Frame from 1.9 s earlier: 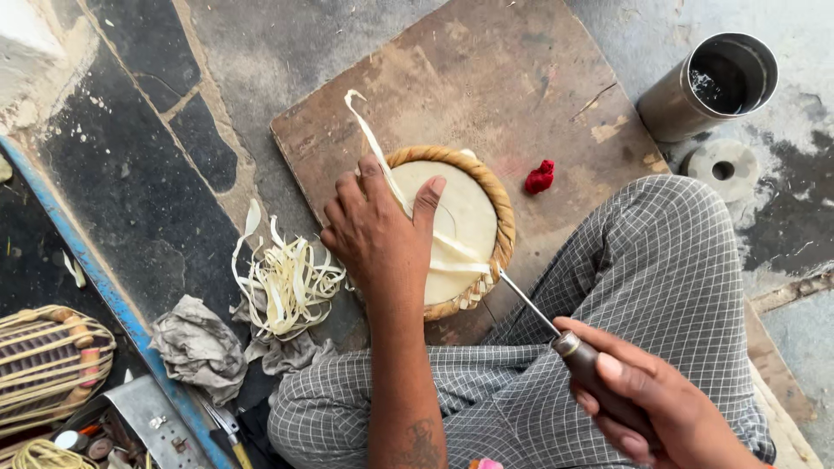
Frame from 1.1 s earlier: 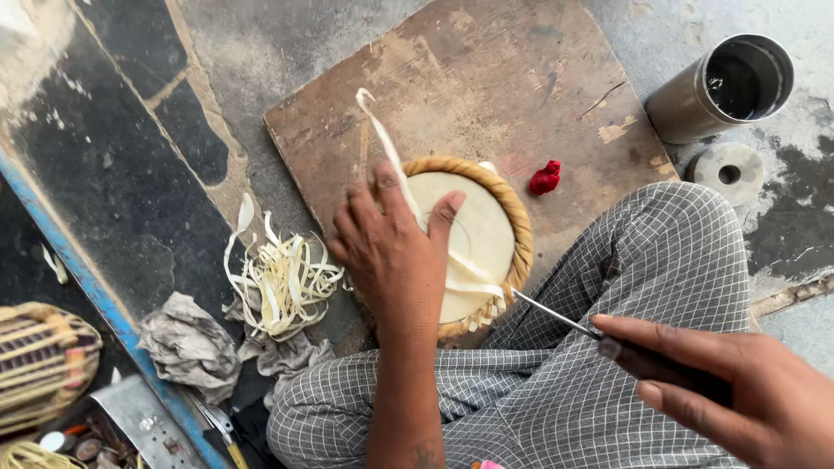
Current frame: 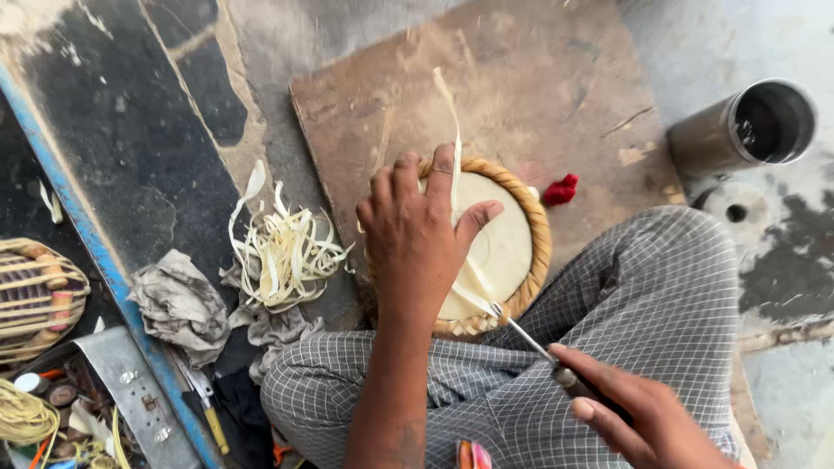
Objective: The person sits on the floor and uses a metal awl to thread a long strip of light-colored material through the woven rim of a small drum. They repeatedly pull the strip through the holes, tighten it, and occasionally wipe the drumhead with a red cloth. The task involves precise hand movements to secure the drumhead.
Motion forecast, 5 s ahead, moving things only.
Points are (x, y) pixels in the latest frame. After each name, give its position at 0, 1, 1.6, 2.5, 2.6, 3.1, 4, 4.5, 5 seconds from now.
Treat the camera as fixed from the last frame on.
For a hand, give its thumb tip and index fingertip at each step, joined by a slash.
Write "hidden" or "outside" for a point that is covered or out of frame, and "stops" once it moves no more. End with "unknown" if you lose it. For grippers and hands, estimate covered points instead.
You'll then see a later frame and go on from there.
small drum with woven rim: (472, 248) (471, 299) (471, 299) (449, 294) (442, 290) (436, 276) (451, 275) (449, 273) (507, 284)
metal awl with wooden handle: (564, 375) outside outside (547, 428) (561, 404) (513, 379) (524, 393) (519, 389) (620, 373)
long pale rawhide strip: (456, 195) (560, 321) (546, 371) (434, 271) (430, 269) (426, 263) (450, 244) (461, 243) (522, 253)
left hand: (501, 212)/(446, 149) (585, 384)/(603, 369) outside/(596, 414) (473, 300)/(461, 296) (470, 299)/(462, 295) (476, 301)/(470, 298) (474, 300)/(452, 300) (491, 303)/(465, 293) (505, 327)/(489, 325)
right hand: (591, 394)/(559, 366) (583, 381)/(558, 375) (627, 432)/(610, 409) (541, 415)/(528, 342) (561, 391)/(544, 335) (498, 375)/(499, 346) (530, 388)/(500, 381) (505, 396)/(493, 345) (651, 437)/(623, 400)

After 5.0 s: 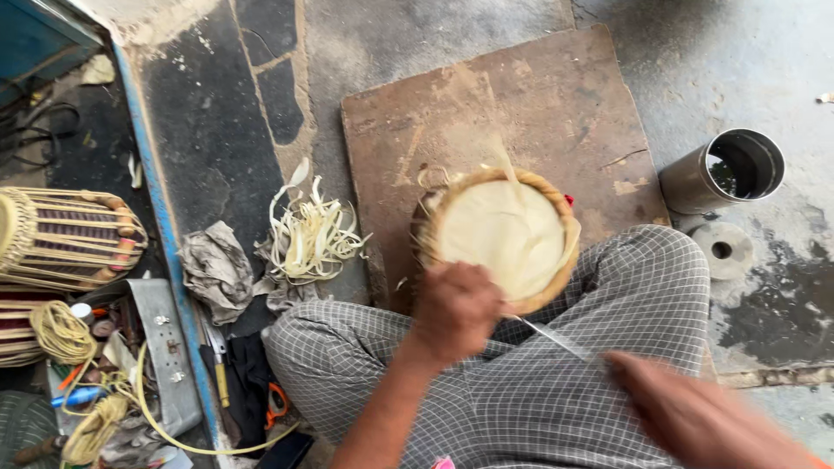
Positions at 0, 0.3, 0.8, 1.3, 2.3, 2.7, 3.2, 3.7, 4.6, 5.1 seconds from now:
small drum with woven rim: (498, 240) (454, 222) (467, 212) (462, 207) (461, 206) (461, 197) (457, 191) (461, 195) (446, 199) (446, 199)
metal awl with wooden handle: (602, 363) (612, 440) (587, 454) (587, 454) (560, 341) (541, 328) (523, 325) (506, 333) (497, 334) (497, 334)
long pale rawhide strip: (521, 248) (475, 208) (483, 197) (479, 186) (477, 196) (479, 197) (464, 183) (447, 198) (458, 228) (443, 214)
left hand: (498, 296)/(485, 295) (458, 276)/(441, 271) (473, 255)/(461, 255) (475, 240)/(461, 238) (445, 181)/(428, 187) (445, 156)/(434, 158) (441, 160)/(427, 156) (441, 165)/(426, 161) (480, 273)/(461, 288) (469, 253)/(459, 261)
right hand: (631, 432)/(608, 402) (663, 454)/(637, 425) (514, 351)/(506, 328) (553, 405)/(544, 377) (580, 383)/(574, 325) (563, 374)/(552, 316) (529, 369)/(538, 315) (509, 354)/(508, 318) (499, 303)/(499, 283) (517, 332)/(522, 315)

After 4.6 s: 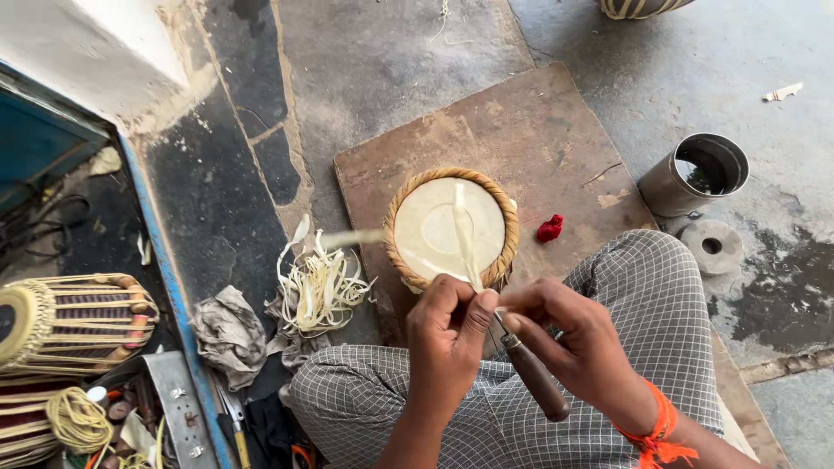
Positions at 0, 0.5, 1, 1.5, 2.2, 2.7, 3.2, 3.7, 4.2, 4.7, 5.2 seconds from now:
small drum with woven rim: (451, 231) (451, 231) (449, 225) (447, 225) (429, 215) (449, 222) (449, 211) (447, 220) (470, 287) (479, 284) (480, 281)
metal awl with wooden handle: (520, 356) (520, 356) (511, 338) (506, 338) (575, 375) (589, 413) stops
long pale rawhide strip: (465, 254) (447, 242) (440, 227) (446, 231) (470, 298) (488, 295) (518, 273) (512, 279) (508, 384) (507, 380) (532, 380)
left hand: (493, 294)/(477, 311) (478, 276)/(469, 285) (453, 262)/(442, 269) (459, 264)/(446, 272) (428, 269)/(434, 267) (463, 277)/(453, 271) (468, 264)/(455, 266) (464, 277)/(457, 278) (492, 381)/(490, 374) (494, 377)/(495, 373) (504, 384)/(500, 371)
right hand: (515, 321)/(512, 301) (536, 347)/(537, 330) (514, 355)/(491, 342) (511, 357)/(488, 343) (581, 402)/(564, 371) (524, 316)/(526, 297) (562, 279)/(559, 297) (566, 276)/(544, 292) (550, 379)/(550, 365) (514, 390)/(517, 395) (558, 396)/(563, 421)

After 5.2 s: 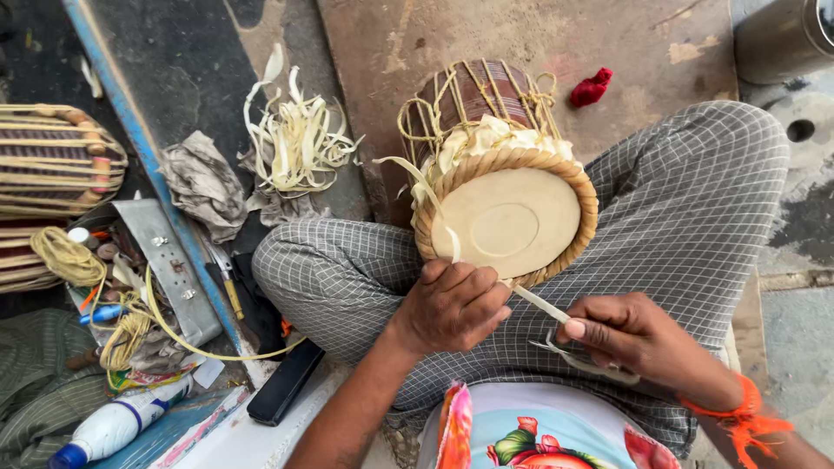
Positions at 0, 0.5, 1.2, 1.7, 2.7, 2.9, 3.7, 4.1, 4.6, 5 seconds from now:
small drum with woven rim: (495, 182) (537, 188) (534, 187) (559, 182) (481, 102) (483, 107) (495, 82) (486, 92) (504, 94) (503, 95)
metal awl with wooden handle: (625, 375) (625, 375) (625, 375) (625, 375) hidden hidden (674, 265) (629, 236) (608, 175) (642, 216)
long pale rawhide strip: (537, 302) (528, 298) (586, 305) (613, 276) (562, 96) (560, 170) (604, 118) (564, 127) (481, 68) (482, 52)
left hand: (504, 305)/(502, 295) (513, 313)/(496, 310) (522, 304)/(526, 295) (538, 289)/(544, 278) (507, 181)/(483, 180) (509, 189)/(489, 184) (528, 139)/(506, 140) (523, 153)/(505, 150) (521, 122)/(470, 49) (517, 115)/(469, 57)
right hand: (564, 326)/(562, 348) (550, 317)/(543, 314) (557, 331)/(554, 328) (614, 311)/(599, 330) (565, 112)/(539, 124) (643, 113)/(624, 75) (698, 319)/(695, 235) (678, 293)/(637, 216) (670, 219)/(617, 179) (697, 279)/(642, 220)

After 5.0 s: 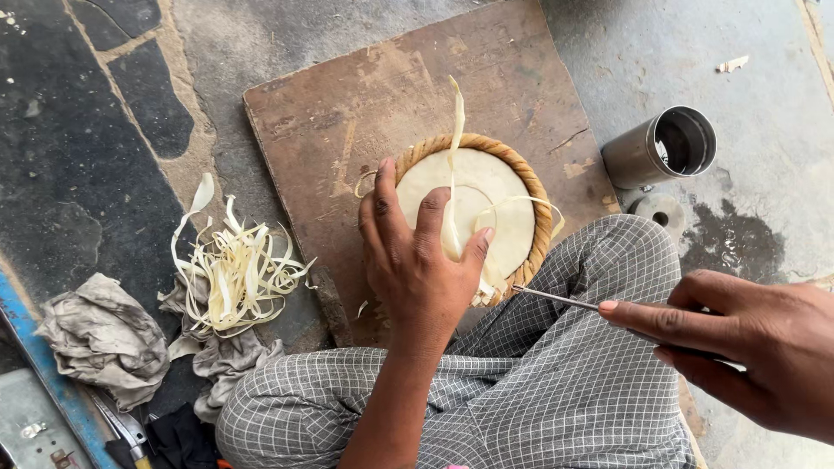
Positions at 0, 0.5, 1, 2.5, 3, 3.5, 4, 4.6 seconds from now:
small drum with woven rim: (468, 219) (468, 221) (476, 219) (474, 222) (467, 209) (459, 204) (442, 191) (438, 191)
metal awl with wooden handle: (619, 314) (612, 325) (604, 311) (600, 317) (590, 313) (576, 279) (578, 253) (547, 254)
long pale rawhide strip: (452, 189) (453, 193) (456, 188) (456, 190) (449, 177) (430, 164) (413, 155) (413, 159)
left hand: (488, 237)/(445, 195) (486, 237)/(446, 197) (491, 236)/(451, 195) (489, 236)/(449, 194) (482, 213)/(439, 177) (467, 193)/(421, 157) (456, 193)/(407, 159) (447, 185)/(403, 155)
right hand: (666, 355)/(604, 310) (650, 361)/(596, 307) (644, 361)/(591, 302) (626, 356)/(585, 306) (590, 346)/(578, 293) (582, 312)/(561, 254) (593, 288)/(561, 234) (562, 276)/(537, 241)

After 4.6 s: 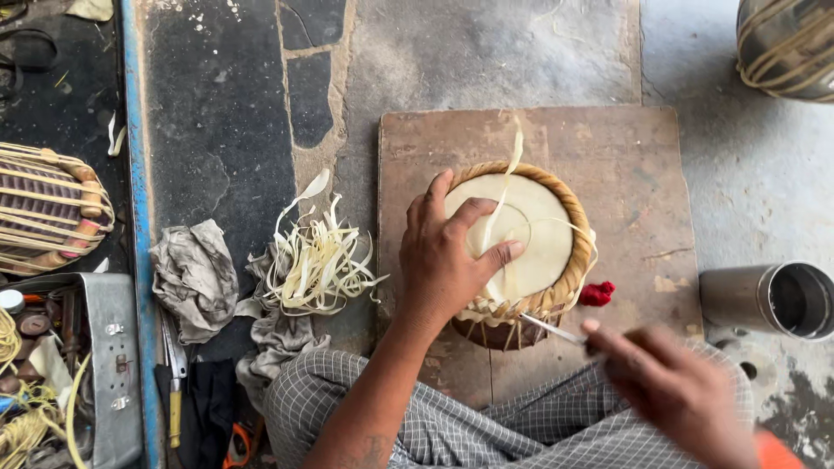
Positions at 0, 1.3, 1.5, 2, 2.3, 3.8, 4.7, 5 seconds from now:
small drum with woven rim: (509, 250) (514, 252) (523, 258) (534, 271) (548, 272) (554, 279) stops
metal awl with wooden handle: (593, 345) (542, 367) (562, 395) stops
long pale rawhide strip: (496, 215) (499, 219) (514, 218) (531, 233) (534, 231) (549, 238) stops
small red cloth: (597, 294) (597, 294) (597, 294) (635, 281) outside (622, 337) (631, 316) (671, 290)
left hand: (520, 248)/(489, 209) (522, 253)/(491, 213) (532, 260)/(504, 218) (546, 275)/(523, 229) (552, 273)/(528, 224) (565, 272)/(544, 227) (555, 265)/(542, 226) (555, 266)/(544, 226)
right hand: (600, 375)/(586, 330) (545, 409)/(541, 394) (591, 292)/(598, 280) (643, 275)/(633, 260) (815, 289)/(821, 287) (615, 337)/(616, 324) (623, 303)/(630, 297) (647, 280)/(648, 269)

